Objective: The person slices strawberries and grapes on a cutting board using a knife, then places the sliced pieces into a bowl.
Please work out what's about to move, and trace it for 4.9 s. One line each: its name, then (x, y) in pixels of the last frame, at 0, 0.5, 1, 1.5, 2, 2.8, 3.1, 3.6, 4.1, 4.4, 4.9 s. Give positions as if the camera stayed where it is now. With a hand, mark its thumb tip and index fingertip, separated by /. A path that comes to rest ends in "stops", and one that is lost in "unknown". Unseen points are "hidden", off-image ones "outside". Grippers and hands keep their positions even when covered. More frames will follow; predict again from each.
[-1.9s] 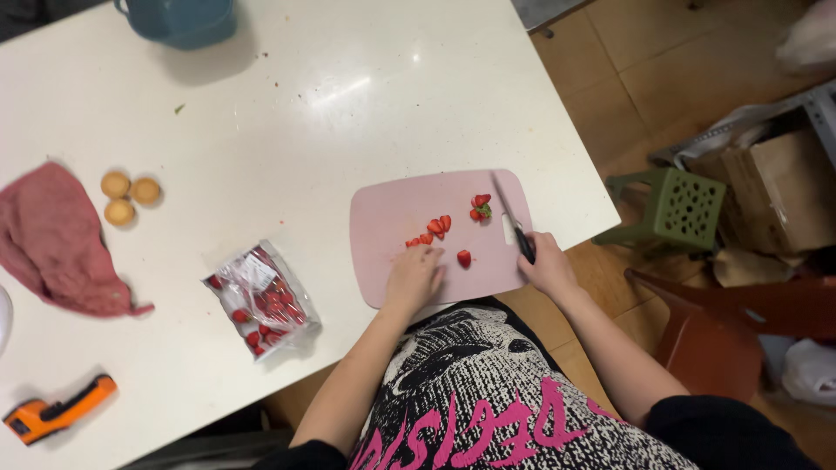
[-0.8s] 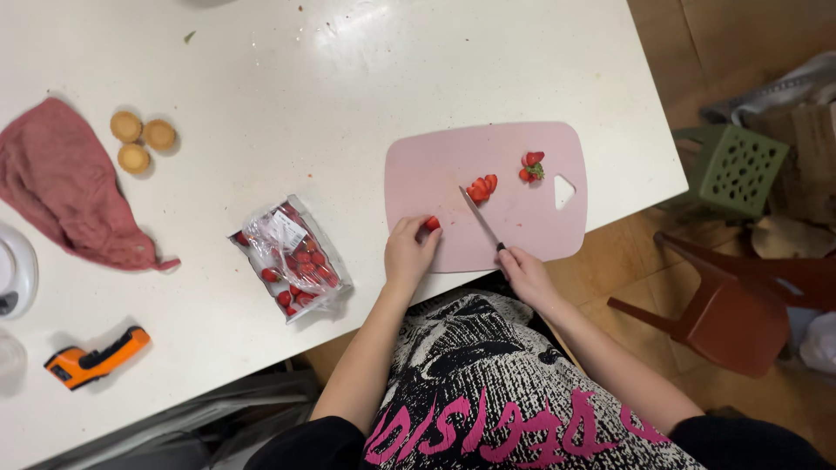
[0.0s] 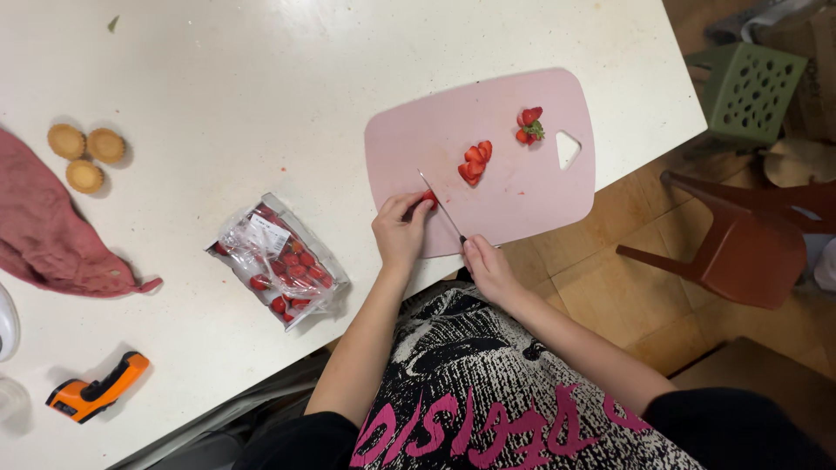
black-handled knife: (455, 228) (452, 229) (454, 231) (476, 245) (473, 228) (477, 220) (454, 224) (449, 223) (444, 217) (446, 221) (477, 242)
left hand: (428, 202)/(422, 194) (427, 202)/(420, 194) (427, 203)/(422, 194) (427, 200)/(415, 184) (425, 210)/(444, 180) (425, 196)/(421, 185) stops
right hand: (469, 244)/(465, 256) (464, 243)/(463, 255) (465, 246)/(465, 252) (488, 261)/(488, 270) (485, 241)/(493, 248) (488, 237)/(484, 254) (465, 240)/(461, 254) (460, 239)/(460, 251) (454, 232)/(454, 241) (454, 235)/(458, 242) (487, 258)/(489, 271)

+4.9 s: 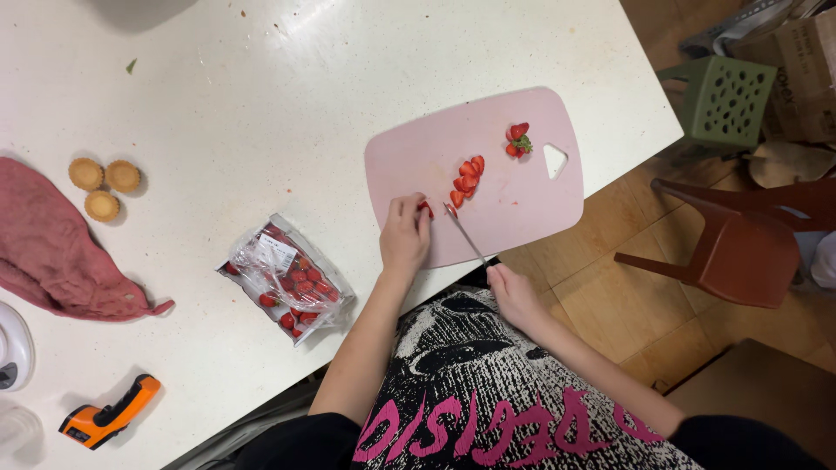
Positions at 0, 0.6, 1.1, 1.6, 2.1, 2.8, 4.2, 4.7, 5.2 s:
black-handled knife: (479, 255) (476, 247) (452, 243) (449, 241) (448, 241) (466, 253) stops
right hand: (490, 270)/(492, 282) (486, 259)/(487, 272) (462, 257)/(462, 272) (457, 254)/(463, 266) (456, 254)/(461, 263) (477, 267)/(477, 272) (472, 259)/(471, 277) stops

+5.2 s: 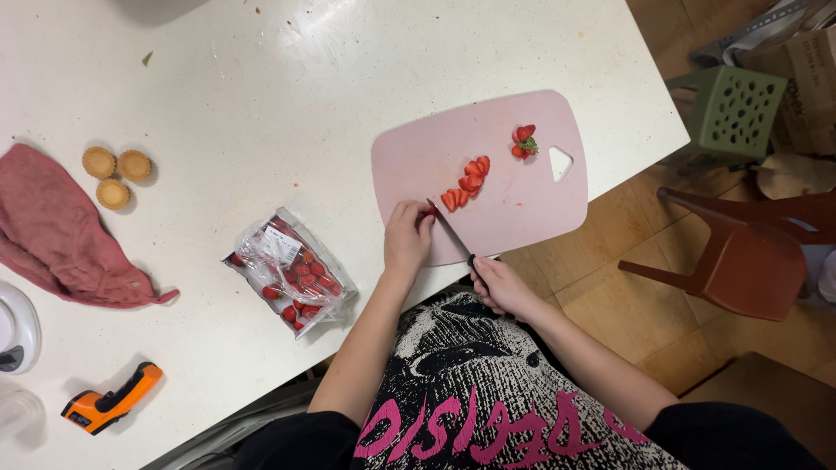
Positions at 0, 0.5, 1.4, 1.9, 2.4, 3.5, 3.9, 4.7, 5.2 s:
right hand: (478, 262)/(475, 279) (476, 259)/(474, 277) (468, 257)/(473, 267) (471, 254)/(475, 269) (471, 258)/(475, 268) (470, 258)/(475, 266) (469, 255)/(474, 262) (469, 253)/(466, 271) (464, 257)/(466, 274)

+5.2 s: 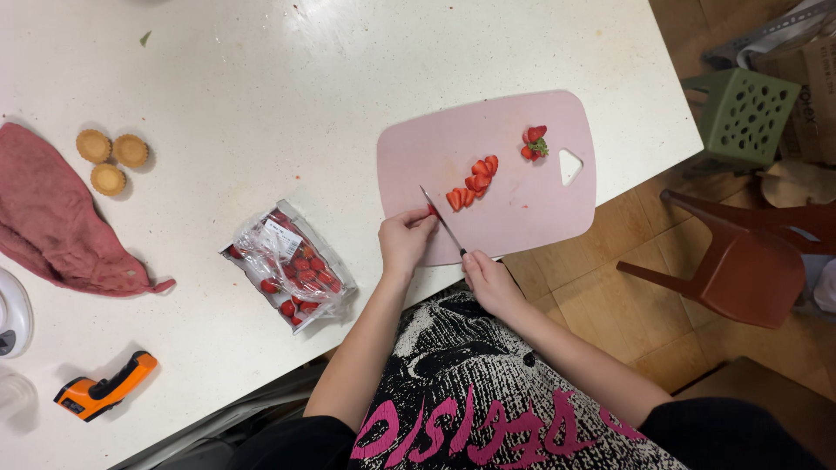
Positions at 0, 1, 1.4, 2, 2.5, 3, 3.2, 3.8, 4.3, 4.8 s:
black-handled knife: (456, 244) (453, 245) (454, 246) (450, 239) (483, 260) (517, 240) (531, 226) (541, 199) (555, 177) (559, 170)
pile of strawberry slices: (474, 183) (474, 183) (474, 183) (474, 183) (474, 183) (474, 183) (474, 183) (462, 187) (455, 203) (455, 203)
left hand: (432, 218)/(430, 213) (430, 216)/(426, 211) (431, 216)/(426, 210) (428, 216)/(423, 210) (419, 215)/(421, 208) (422, 217)/(422, 210) (429, 214)/(429, 210) (439, 200)/(439, 190) (407, 227)/(400, 219) (411, 237)/(405, 232)
right hand: (466, 257)/(467, 275) (462, 259)/(467, 269) (464, 261)/(469, 269) (459, 254)/(463, 262) (500, 283)/(503, 293) (525, 252)/(523, 270) (541, 239)/(536, 256) (554, 209)/(555, 231) (572, 190)/(573, 212) (578, 183)/(576, 204)

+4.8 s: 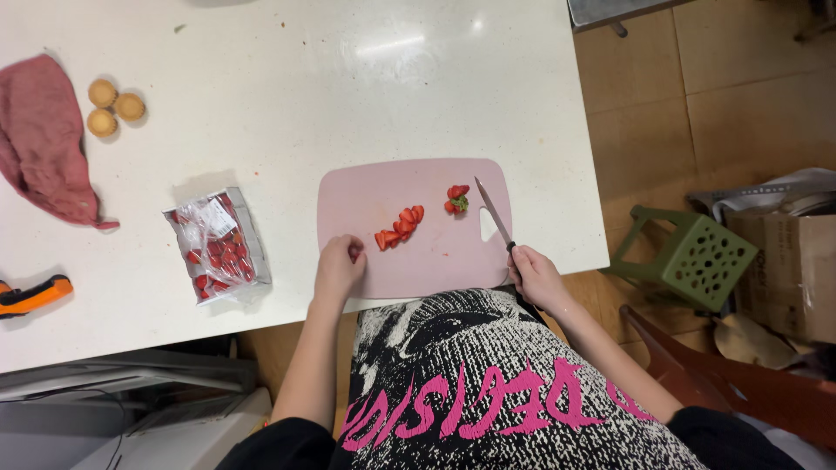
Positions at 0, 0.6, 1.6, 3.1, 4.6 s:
black-handled knife: (504, 235) (516, 239) (501, 238) (517, 237) (491, 217)
pile of strawberry slices: (401, 227) (401, 227) (408, 212) (375, 225) (375, 225)
leafy strawberry tops and offcuts: (456, 200) (456, 200) (456, 200) (453, 189) (434, 189)
left hand: (362, 254)/(359, 248) (451, 199)/(446, 195) (416, 222)/(415, 203) (446, 179)/(447, 174) (419, 197)/(422, 190)
right hand: (516, 250)/(511, 268) (525, 251)/(518, 268) (509, 250)/(508, 271) (526, 248)/(520, 266) (498, 230)/(491, 248)

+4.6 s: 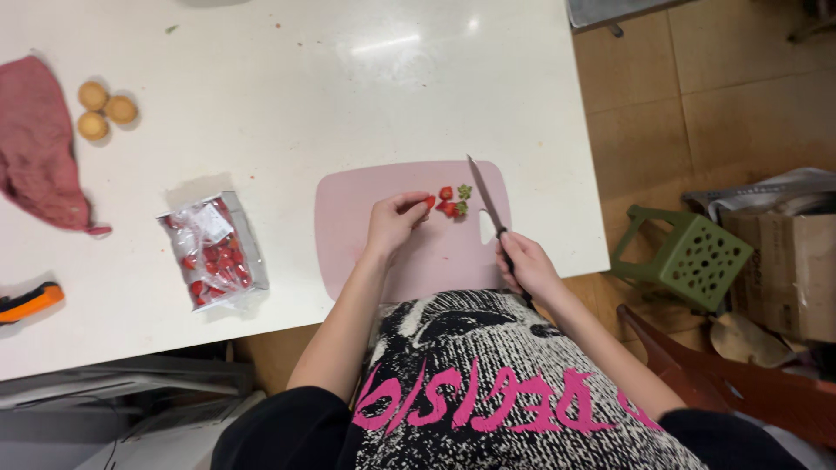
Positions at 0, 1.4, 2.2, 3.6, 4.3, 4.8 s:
black-handled knife: (498, 223) (496, 263) (506, 254) (437, 231) (171, 228) (70, 181)
pile of strawberry slices: (390, 232) (390, 232) (403, 211) (424, 197) stops
left hand: (427, 204)/(429, 197) (384, 242)/(386, 232) (422, 200)/(424, 191) (407, 234)/(397, 207) (85, 247)/(92, 245) outside
right hand: (505, 236)/(499, 254) (489, 275)/(489, 295) (496, 270)/(496, 284) (432, 247)/(438, 261) (171, 247)/(178, 265) (66, 195)/(72, 216)

